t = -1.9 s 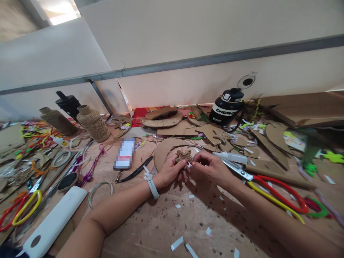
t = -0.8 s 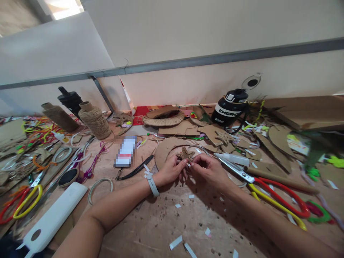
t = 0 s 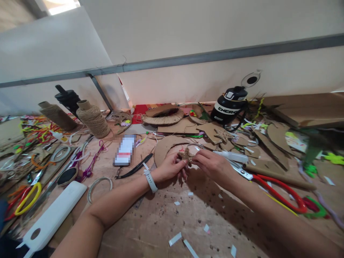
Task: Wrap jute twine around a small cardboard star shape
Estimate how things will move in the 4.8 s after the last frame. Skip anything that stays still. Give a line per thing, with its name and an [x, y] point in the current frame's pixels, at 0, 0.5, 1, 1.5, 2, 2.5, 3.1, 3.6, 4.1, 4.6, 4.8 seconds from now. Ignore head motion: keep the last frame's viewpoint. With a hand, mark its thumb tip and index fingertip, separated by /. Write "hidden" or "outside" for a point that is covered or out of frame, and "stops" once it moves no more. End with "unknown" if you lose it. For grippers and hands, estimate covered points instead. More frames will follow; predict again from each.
left hand: [194, 160]/[188, 164] [193, 159]/[189, 161] [194, 162]/[188, 165] [194, 162]/[189, 167] [194, 164]/[194, 163] [192, 162]/[191, 159] [190, 160]/[190, 153] [194, 160]/[191, 155] [189, 154]/[190, 162] [195, 161]/[193, 161] [195, 163]/[194, 162]

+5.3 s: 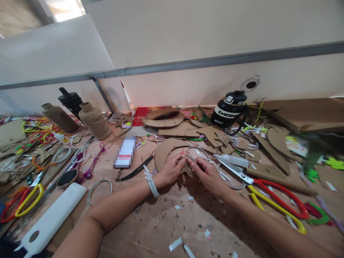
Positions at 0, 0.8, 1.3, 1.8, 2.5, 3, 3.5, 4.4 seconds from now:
small twine-wrapped cardboard star: [187, 168] [183, 172] [183, 170] [185, 172] [186, 170] [186, 171] [186, 168] [189, 157]
left hand: [190, 158]/[189, 163] [188, 157]/[185, 165] [186, 153]/[187, 158] [187, 156]/[186, 160] [183, 150]/[185, 158] [190, 157]/[182, 168] unknown
right hand: [188, 161]/[195, 170] [186, 165]/[193, 174] [187, 163]/[193, 172] [188, 165]/[194, 174] [189, 163]/[195, 173] [190, 163]/[193, 172] [189, 162]/[192, 171] [196, 155]/[194, 162]

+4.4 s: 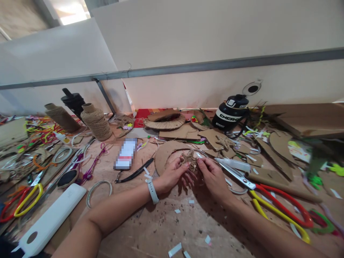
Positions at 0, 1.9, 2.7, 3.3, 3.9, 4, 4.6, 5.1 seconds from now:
left hand: [193, 163]/[191, 163] [192, 166]/[190, 158] [192, 167]/[194, 158] [190, 170]/[195, 160] unknown
right hand: [197, 158]/[195, 165] [195, 164]/[192, 165] [195, 168]/[187, 165] [192, 166]/[196, 169] [192, 166]/[196, 169] [193, 165]/[196, 168] [193, 163]/[197, 162] [191, 164]/[193, 172]

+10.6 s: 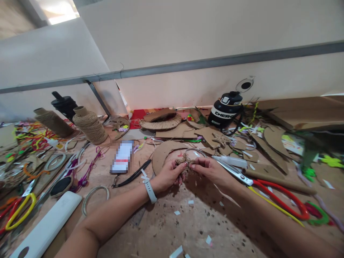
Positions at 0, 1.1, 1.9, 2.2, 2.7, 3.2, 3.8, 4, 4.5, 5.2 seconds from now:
left hand: [191, 163]/[185, 173] [187, 158]/[183, 168] [187, 159]/[186, 164] [189, 159]/[185, 166] [189, 162]/[186, 162] [192, 166]/[190, 164] stops
right hand: [188, 164]/[193, 171] [191, 168]/[183, 165] [192, 170]/[185, 167] [191, 169]/[186, 167] [191, 164]/[192, 168] [191, 163]/[192, 166] [193, 162]/[193, 163] [191, 163]/[192, 165] stops

